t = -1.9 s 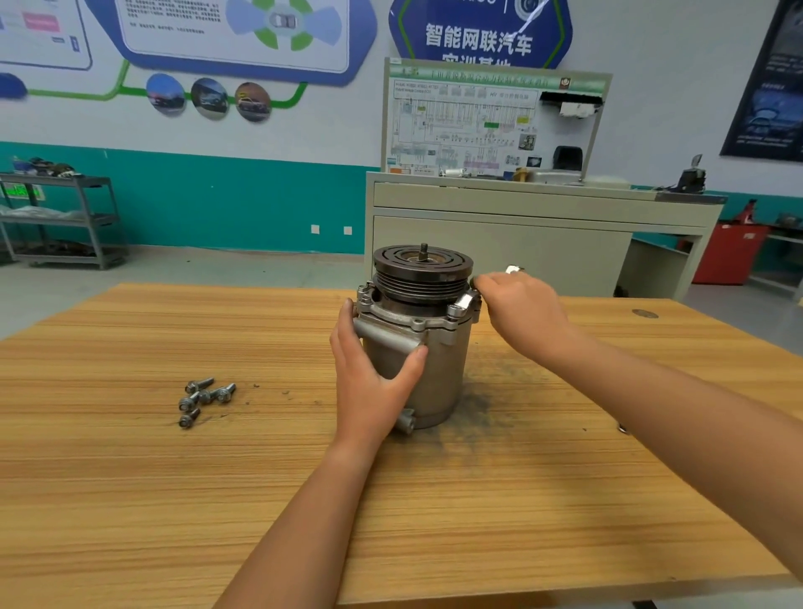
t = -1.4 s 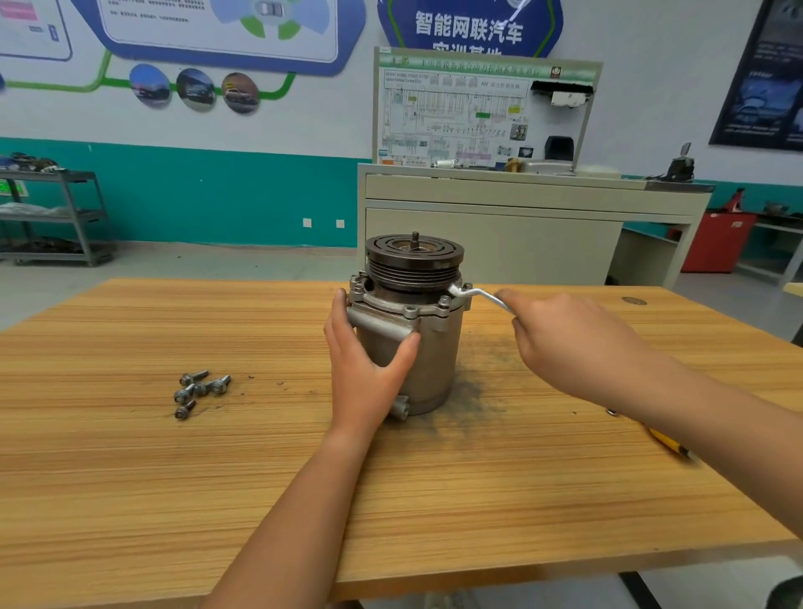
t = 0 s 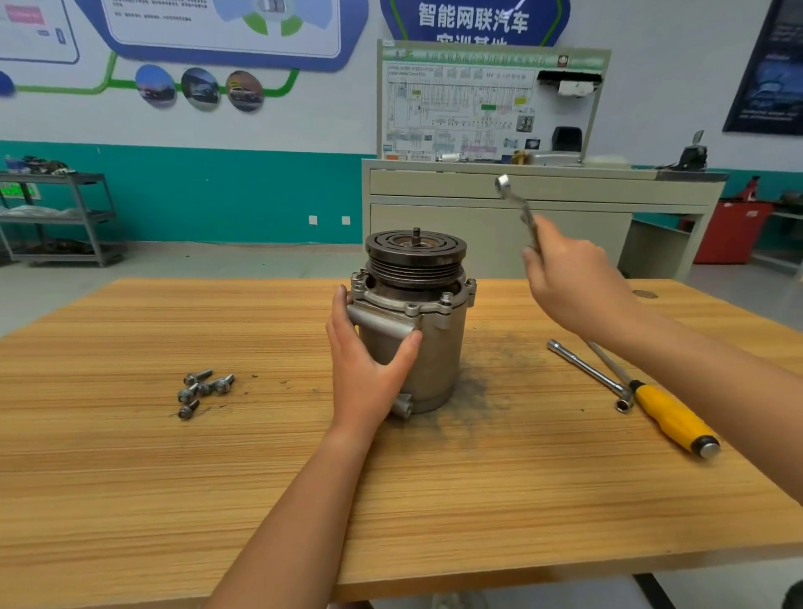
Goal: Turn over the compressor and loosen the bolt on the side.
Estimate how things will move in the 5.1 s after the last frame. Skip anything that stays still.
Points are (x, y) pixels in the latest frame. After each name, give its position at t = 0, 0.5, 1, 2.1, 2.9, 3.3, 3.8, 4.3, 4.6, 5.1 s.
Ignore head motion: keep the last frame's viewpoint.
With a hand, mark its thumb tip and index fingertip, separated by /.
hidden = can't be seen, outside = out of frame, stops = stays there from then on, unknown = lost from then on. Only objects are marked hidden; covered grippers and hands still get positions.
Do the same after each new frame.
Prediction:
silver offset ring wrench: (534, 236) (527, 306) (532, 290) (538, 307) (526, 236) (530, 305) (526, 272) (527, 258) (544, 314) (536, 303)
right hand: (519, 246)/(514, 220) (518, 301)/(486, 289) (508, 287)/(478, 264) (524, 298)/(487, 276) (508, 242)/(507, 240) (530, 302)/(507, 301) (519, 280)/(511, 278) (509, 258)/(501, 255) (530, 308)/(503, 291) (510, 304)/(482, 260)

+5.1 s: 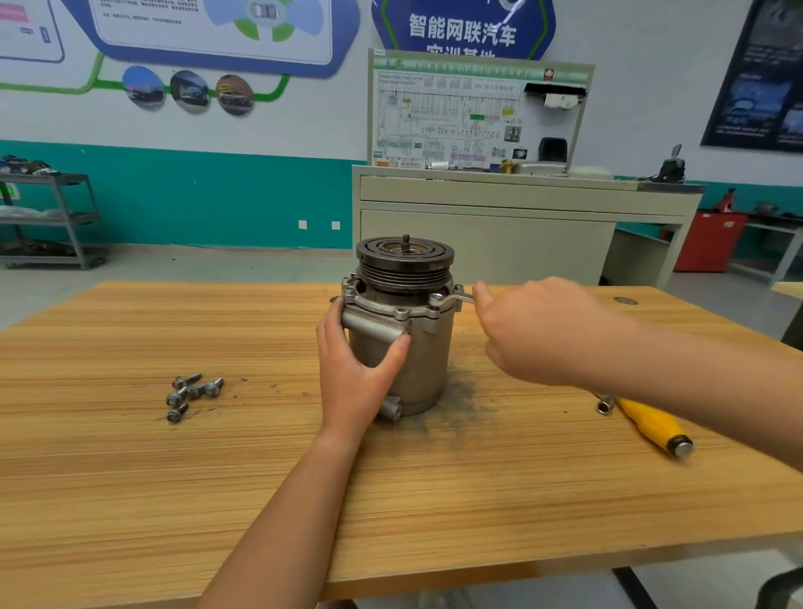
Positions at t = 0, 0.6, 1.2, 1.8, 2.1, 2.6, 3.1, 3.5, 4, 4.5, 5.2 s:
silver offset ring wrench: (519, 308) (486, 258) (517, 320) (514, 296) (518, 288) (486, 278) (497, 357) (482, 385) (475, 387) (466, 392) (474, 349)
short steel flange bolt: (435, 300) (435, 302) (435, 302) (433, 297) (435, 300) (437, 300) (438, 297) (315, 338) (168, 387) (178, 398) (193, 412)
left hand: (404, 335)/(342, 292) (404, 334)/(344, 290) (403, 335)/(344, 291) (407, 336)/(347, 291) (405, 337)/(345, 293) (407, 333)/(345, 290) (445, 297)/(445, 278) (441, 276)/(444, 273) (177, 392)/(178, 385) (299, 343)/(254, 307) (386, 320)/(347, 280)
right hand: (495, 308)/(469, 266) (487, 258)/(474, 247) (506, 317)/(487, 311) (504, 298)/(493, 305) (501, 292)/(500, 294) (492, 283)/(473, 272) (483, 325)/(468, 324) (466, 352)/(453, 350) (457, 340)/(442, 350) (443, 352)/(450, 365) (455, 301)/(452, 317)

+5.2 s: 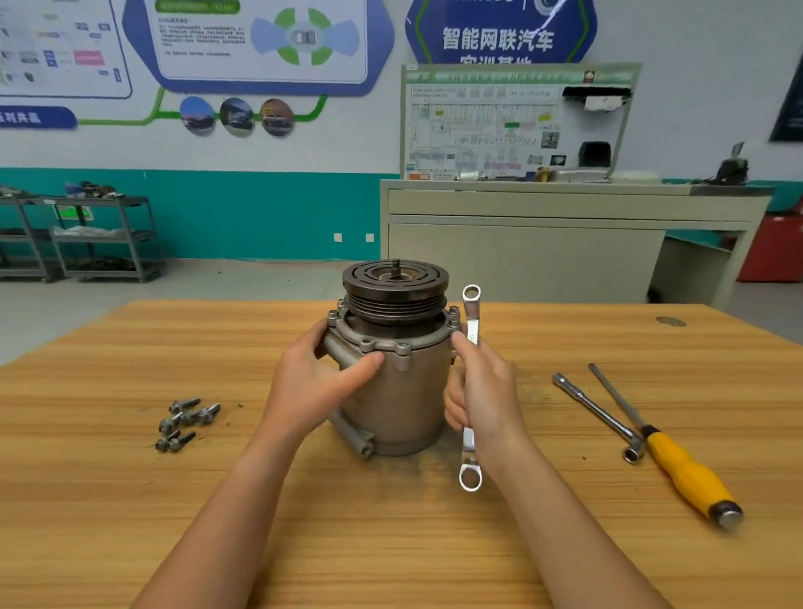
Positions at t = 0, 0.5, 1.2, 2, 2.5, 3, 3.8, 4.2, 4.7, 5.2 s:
metal compressor with pulley: (394, 362) (406, 374) (390, 370) (388, 372) (387, 372) (388, 371) (386, 370) (386, 369) (388, 371) (398, 378)
silver offset ring wrench: (470, 387) (458, 417) (539, 389) (549, 358) (548, 349) (545, 338) (489, 300) (523, 298) (497, 347) (500, 372)
left hand: (377, 351)/(341, 306) (363, 363)/(365, 310) (359, 362)/(333, 311) (339, 351)/(318, 318) (345, 351)/(323, 318) (340, 352)/(327, 321) (334, 356)/(322, 320) (333, 354)/(321, 319) (335, 353)/(322, 319) (344, 353)/(328, 320)
right hand: (452, 332)/(445, 351) (422, 387)/(441, 330) (501, 358)/(483, 361) (526, 345)/(486, 323) (534, 340)/(462, 299) (528, 337)/(469, 297) (504, 310)/(475, 296) (504, 303)/(495, 301) (468, 341)/(458, 335) (482, 374)/(466, 337)

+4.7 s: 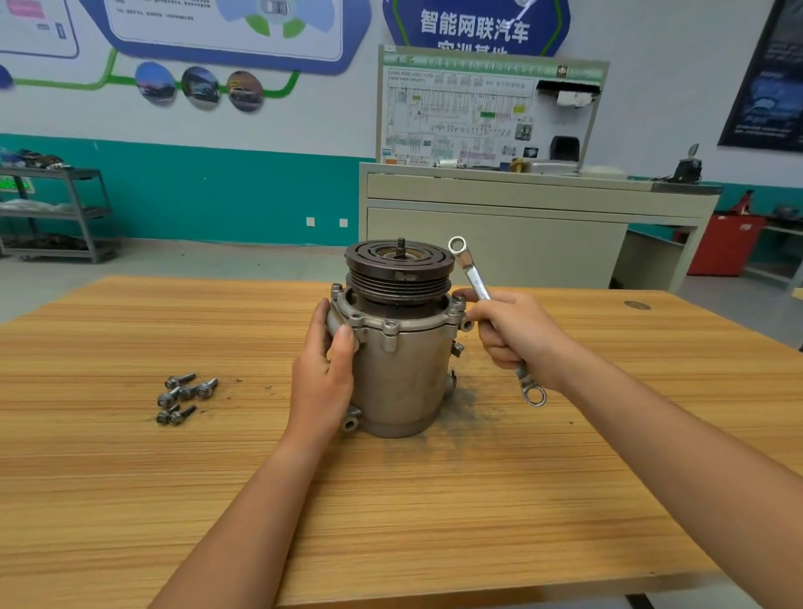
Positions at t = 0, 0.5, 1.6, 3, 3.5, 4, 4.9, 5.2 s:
silver offset ring wrench: (497, 320) (507, 340) (524, 333) (533, 318) (472, 286) (540, 325) (537, 319) (496, 285)
left hand: (344, 325)/(326, 293) (355, 324)/(332, 294) (340, 325)/(313, 300) (378, 351)/(368, 304) (370, 349)/(367, 304) (374, 348)/(367, 305) (377, 354)/(363, 305) (379, 358)/(361, 307)
right hand: (471, 315)/(459, 309) (490, 342)/(476, 308) (515, 325)/(489, 318) (510, 325)/(448, 282) (509, 292)/(478, 281) (532, 329)/(501, 297) (517, 318)/(487, 290) (503, 291)/(482, 282)

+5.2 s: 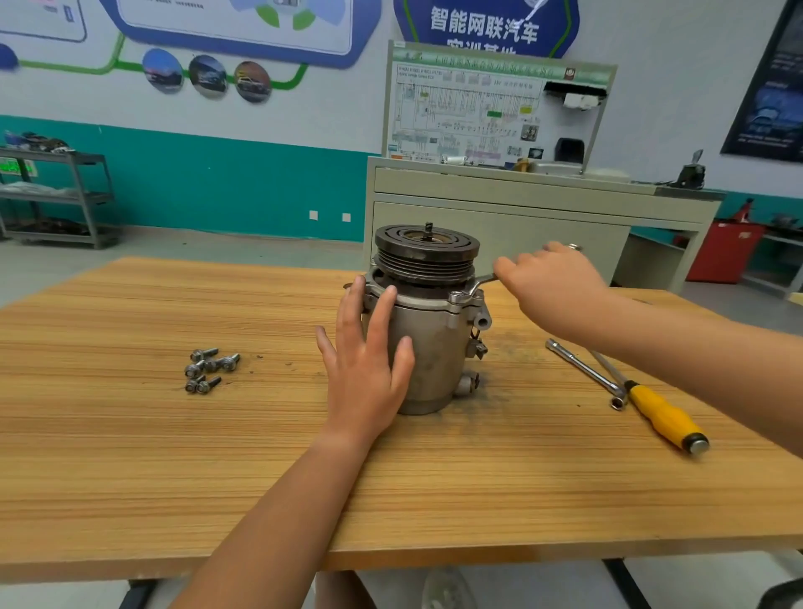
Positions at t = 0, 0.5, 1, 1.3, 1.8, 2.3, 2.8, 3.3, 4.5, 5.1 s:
silver offset ring wrench: (514, 270) (542, 270) (547, 323) (557, 311) (492, 266) (562, 328) (545, 301) (491, 271) (543, 299) (570, 296)
right hand: (522, 275)/(501, 267) (528, 275)/(513, 231) (538, 322)/(516, 314) (526, 312)/(520, 318) (523, 278)/(503, 274) (549, 321)/(526, 301) (524, 297)/(510, 291) (512, 273)/(487, 267) (535, 293)/(502, 278) (553, 292)/(545, 286)

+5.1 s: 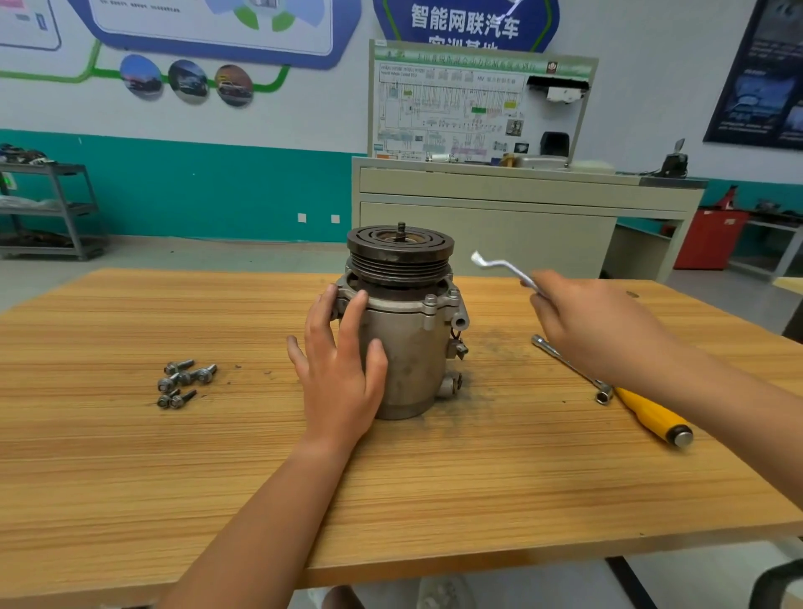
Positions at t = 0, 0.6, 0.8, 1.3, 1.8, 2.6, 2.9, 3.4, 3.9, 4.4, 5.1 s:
silver offset ring wrench: (546, 293) (545, 307) (551, 300) (503, 263) (547, 231) (535, 281) (460, 262) (548, 316) (544, 311) (540, 293) (536, 284)
right hand: (528, 290)/(521, 283) (514, 308)/(494, 299) (506, 305)/(503, 305) (501, 266)/(483, 261) (527, 233)/(520, 230) (521, 282)/(516, 280) (470, 257)/(447, 252) (522, 308)/(516, 312) (522, 298)/(505, 295) (507, 294)/(506, 284) (506, 289)/(500, 276)

